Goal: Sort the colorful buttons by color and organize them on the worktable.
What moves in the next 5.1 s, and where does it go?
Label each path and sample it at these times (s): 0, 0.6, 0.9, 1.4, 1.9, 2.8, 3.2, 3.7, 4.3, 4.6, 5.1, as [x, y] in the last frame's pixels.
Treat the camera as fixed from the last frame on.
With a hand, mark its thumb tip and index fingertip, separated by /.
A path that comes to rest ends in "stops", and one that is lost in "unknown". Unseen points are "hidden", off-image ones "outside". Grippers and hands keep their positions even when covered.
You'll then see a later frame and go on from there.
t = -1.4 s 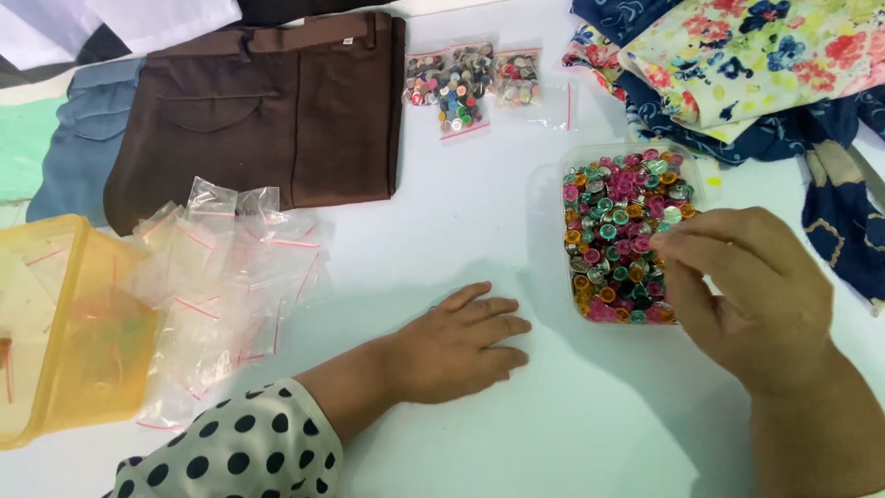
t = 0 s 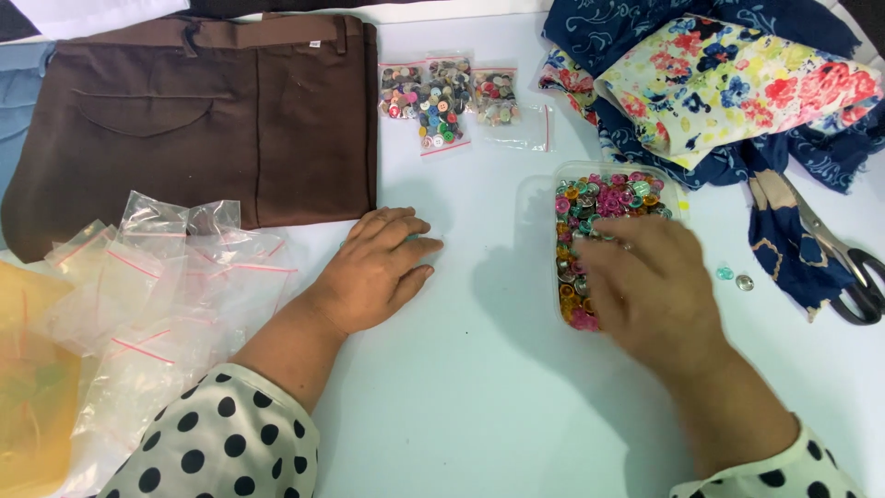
clear plastic tub of colorful buttons: [615, 245] [615, 245] [615, 245] [615, 245] [615, 245] [615, 245] [599, 263] [588, 268] stops
left hand: [426, 269]/[437, 245] [467, 322]/[475, 296] [454, 316]/[463, 295] [449, 312]/[461, 288] stops
right hand: [589, 260]/[582, 245] [611, 268]/[615, 223] [583, 275]/[578, 239] [648, 242]/[637, 214] [666, 241]/[629, 207] [674, 230]/[641, 196] [651, 236]/[612, 216] [634, 241]/[598, 227] [590, 269]/[571, 257] [587, 283]/[558, 274] [575, 284]/[554, 275]

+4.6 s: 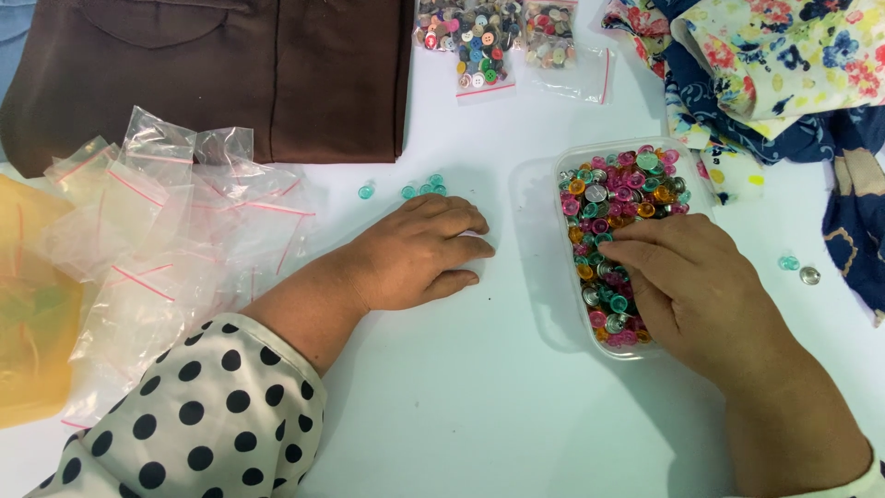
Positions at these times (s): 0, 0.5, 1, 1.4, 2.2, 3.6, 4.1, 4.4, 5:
left hand: [473, 277]/[485, 254] [473, 278]/[486, 254] [473, 277]/[485, 255] [473, 277]/[486, 255] [472, 277]/[486, 254] [471, 280]/[483, 259] [471, 280]/[480, 260] [473, 282]/[477, 261] [473, 391]/[497, 367]
right hand: [637, 262]/[605, 248] [623, 261]/[600, 249] [619, 285]/[611, 252] [613, 283]/[609, 250] [611, 281]/[605, 247] [643, 260]/[628, 231] [592, 255]/[582, 239] [600, 255]/[591, 246] [546, 361]/[544, 361]

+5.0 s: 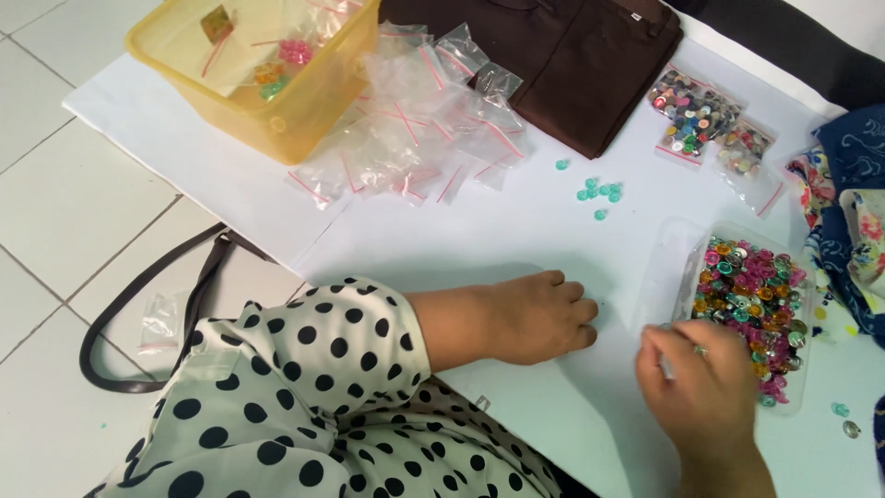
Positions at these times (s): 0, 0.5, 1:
single teal button: hidden [561, 314] [549, 293]
left hand: [556, 338]/[582, 334] [498, 402]/[500, 380] [496, 394]/[494, 382]
right hand: [652, 331]/[651, 329] [561, 328]/[555, 315] [561, 305]/[542, 299]

